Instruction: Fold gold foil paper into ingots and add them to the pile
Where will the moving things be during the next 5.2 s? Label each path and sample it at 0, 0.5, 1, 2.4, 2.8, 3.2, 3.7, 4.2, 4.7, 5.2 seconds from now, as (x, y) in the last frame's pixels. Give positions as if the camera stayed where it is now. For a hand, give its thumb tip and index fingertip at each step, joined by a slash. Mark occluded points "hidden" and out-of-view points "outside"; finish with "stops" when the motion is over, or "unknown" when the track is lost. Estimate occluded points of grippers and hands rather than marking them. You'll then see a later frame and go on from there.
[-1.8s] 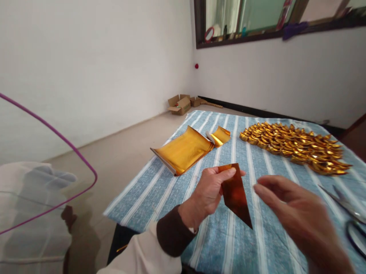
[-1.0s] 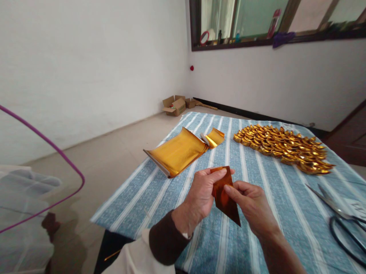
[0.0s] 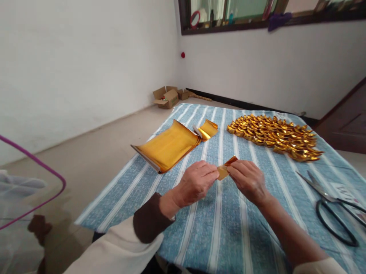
small folded gold foil paper piece: (225, 170) (225, 177) (224, 176) stops
left hand: (218, 178)/(222, 182) (220, 191)/(216, 196) (220, 191)/(218, 195) (215, 186)/(209, 191) (214, 185)/(208, 190) (215, 182)/(207, 189) (225, 202)/(224, 195) (235, 238)/(226, 194) (235, 234)/(228, 195) (233, 234)/(227, 195)
right hand: (230, 172)/(225, 173) (226, 193)/(221, 193) (223, 189)/(222, 193) (222, 182)/(223, 188) stops

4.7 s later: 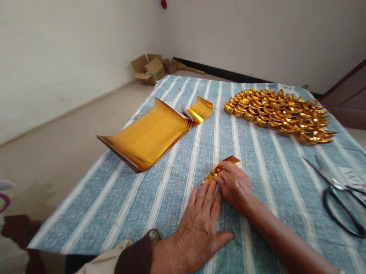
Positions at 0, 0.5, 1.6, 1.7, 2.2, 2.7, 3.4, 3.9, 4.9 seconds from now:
left hand: (233, 236)/(225, 192) (231, 235)/(224, 192) (231, 235)/(222, 194) (231, 235)/(222, 194) (231, 235)/(222, 192) (233, 233)/(221, 187) (235, 232)/(222, 188) (234, 231)/(223, 186) (228, 228)/(221, 184)
right hand: (217, 176)/(217, 182) (217, 174)/(217, 182) (217, 174)/(217, 180) (217, 174)/(218, 180) (221, 176)/(219, 183) (221, 175)/(219, 183) (223, 177)/(217, 180) (218, 192)/(215, 191) (225, 191)/(221, 190)

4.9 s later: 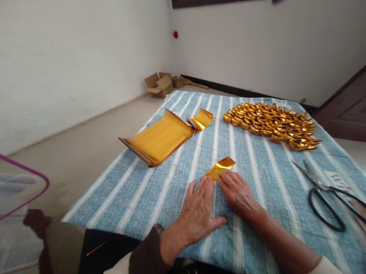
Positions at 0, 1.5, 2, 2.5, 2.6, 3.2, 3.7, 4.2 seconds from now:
left hand: (223, 219)/(217, 180) (220, 206)/(215, 182) (214, 201)/(208, 179) (226, 215)/(218, 179) (226, 215)/(217, 179) (224, 209)/(218, 178) (219, 202)/(217, 178) (215, 199)/(215, 178)
right hand: (220, 185)/(217, 186) (218, 186)/(217, 190) (217, 186)/(216, 190) (216, 187)/(214, 188) (216, 186)/(214, 189) (226, 179)/(220, 184) (229, 166)/(225, 165) (229, 167)/(226, 164)

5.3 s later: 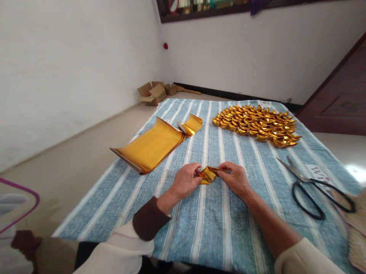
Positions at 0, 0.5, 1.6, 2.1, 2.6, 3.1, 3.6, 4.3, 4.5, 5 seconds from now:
left hand: (199, 178)/(202, 171) (201, 167)/(201, 172) (202, 174)/(200, 176) (202, 174)/(199, 177) (201, 173)/(200, 176) (202, 171)/(200, 176) (202, 171)/(200, 176) (202, 173)/(198, 176) (201, 172)/(197, 176) (198, 173)/(198, 177)
right hand: (218, 171)/(218, 172) (221, 175)/(216, 181) (215, 173)/(210, 173) (215, 174)/(210, 175) (215, 175)/(212, 177) (214, 175)/(213, 180) (214, 175)/(213, 180) (212, 179)/(209, 180) (212, 178)/(210, 181) (212, 178)/(211, 183)

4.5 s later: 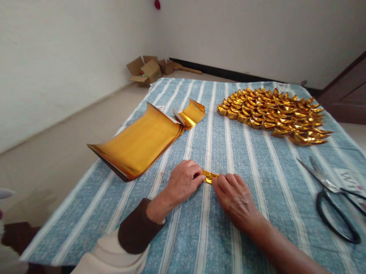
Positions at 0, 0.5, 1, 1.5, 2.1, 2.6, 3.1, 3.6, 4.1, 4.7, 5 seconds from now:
left hand: (203, 176)/(199, 182) (200, 177)/(200, 182) (196, 175)/(197, 183) (194, 171)/(195, 178) (213, 201)/(213, 181) (214, 199)/(214, 181) (214, 201)/(212, 182) (215, 206)/(211, 181) (215, 216)/(213, 183) (209, 199)/(211, 184) (210, 175)/(209, 178)
right hand: (218, 185)/(215, 187) (218, 185)/(216, 190) (218, 186)/(216, 190) (217, 186)/(216, 189) (218, 186)/(215, 189) (220, 190)/(214, 184) (221, 195)/(214, 181) (222, 198)/(215, 184) (226, 200)/(216, 186) (226, 199)/(216, 187) (226, 197)/(215, 186)

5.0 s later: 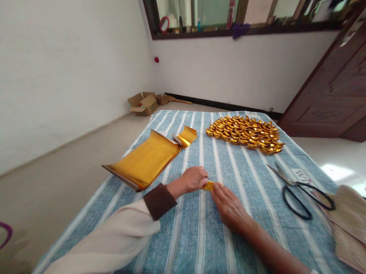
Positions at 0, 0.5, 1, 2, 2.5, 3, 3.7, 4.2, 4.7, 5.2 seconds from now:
small folded gold foil paper piece: (209, 186) (202, 188) (203, 183) (205, 185) (206, 184) (208, 186) stops
left hand: (205, 182)/(204, 186) (204, 187)/(205, 186) (206, 180)/(202, 180) (207, 181)/(206, 180) (207, 180)/(207, 180) (208, 180)/(207, 181) (210, 184)/(208, 177) (208, 186)/(209, 177) stops
right hand: (218, 199)/(210, 192) (219, 197)/(209, 192) (205, 174)/(206, 182) (207, 172)/(207, 179) (208, 173)/(209, 179) (208, 172)/(209, 178) (209, 174)/(209, 177) (212, 176)/(211, 177) (213, 176)/(209, 167) (213, 175)/(208, 171)

